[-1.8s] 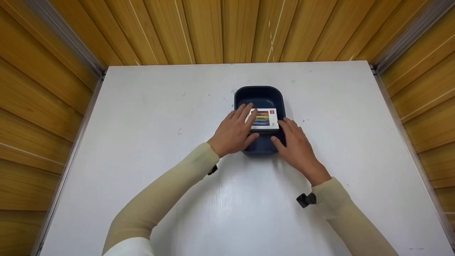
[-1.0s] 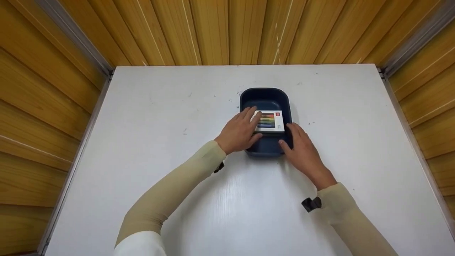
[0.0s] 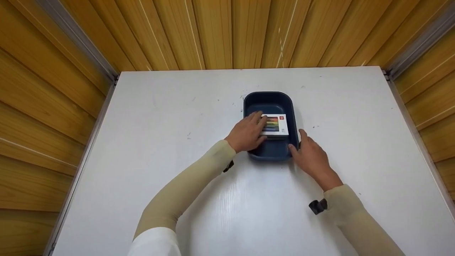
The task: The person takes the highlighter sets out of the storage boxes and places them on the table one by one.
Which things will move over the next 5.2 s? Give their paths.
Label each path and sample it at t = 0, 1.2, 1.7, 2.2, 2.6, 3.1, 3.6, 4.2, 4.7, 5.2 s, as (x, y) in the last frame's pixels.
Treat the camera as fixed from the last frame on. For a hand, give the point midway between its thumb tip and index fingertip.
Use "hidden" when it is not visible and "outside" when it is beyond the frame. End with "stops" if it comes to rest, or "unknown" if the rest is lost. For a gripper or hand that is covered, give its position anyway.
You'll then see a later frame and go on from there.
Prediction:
white highlighter box: (270, 124) (270, 124) (271, 124) (270, 124) (270, 124) (270, 124) (269, 124) (267, 123) (264, 123) (260, 119)

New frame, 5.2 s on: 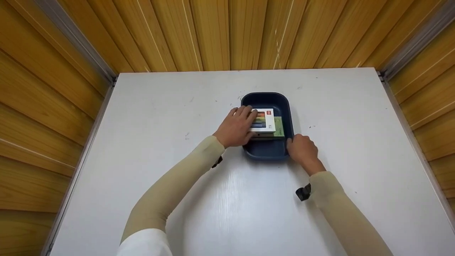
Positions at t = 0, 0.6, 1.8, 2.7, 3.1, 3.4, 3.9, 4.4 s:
white highlighter box: (257, 119) (252, 118) (246, 117) (240, 117) (237, 118) (234, 119) (231, 120) (228, 121)
left hand: (260, 124) (255, 122) (249, 119) (244, 118) (241, 119) (239, 120) (236, 122) (233, 123)

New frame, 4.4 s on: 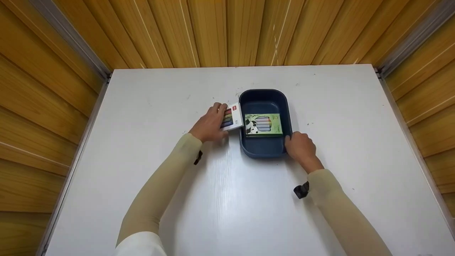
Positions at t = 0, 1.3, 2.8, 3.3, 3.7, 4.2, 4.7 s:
left hand: (231, 120) (227, 122) (237, 128) (237, 129) (238, 128) (238, 123) (237, 123)

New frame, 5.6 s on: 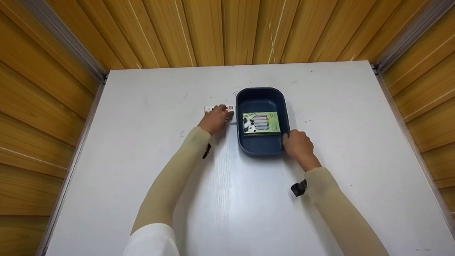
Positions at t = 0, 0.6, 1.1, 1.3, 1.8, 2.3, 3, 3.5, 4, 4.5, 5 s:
white highlighter box: (220, 114) (219, 111) (219, 108) (219, 107) stops
left hand: (234, 118) (233, 116) (234, 113) (233, 113) (233, 110) (232, 109) (230, 109) (231, 110) (234, 107) (236, 104) (244, 104)

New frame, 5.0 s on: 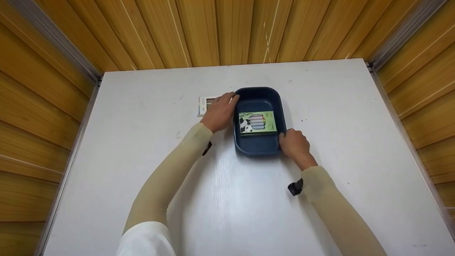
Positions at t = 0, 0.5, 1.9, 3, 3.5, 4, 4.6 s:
left hand: (240, 104) (247, 108) (259, 123) stops

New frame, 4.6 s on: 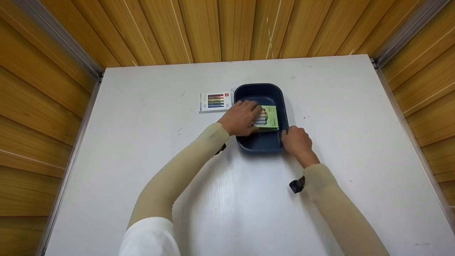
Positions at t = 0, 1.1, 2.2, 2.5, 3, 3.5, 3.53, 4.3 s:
green panda highlighter box: (258, 117) (257, 116) (251, 114) (250, 113) (247, 112) (243, 113) (243, 112) (238, 113)
left hand: (264, 121) (262, 122) (257, 119) (255, 119) (251, 118) (248, 117) (248, 118) (243, 117)

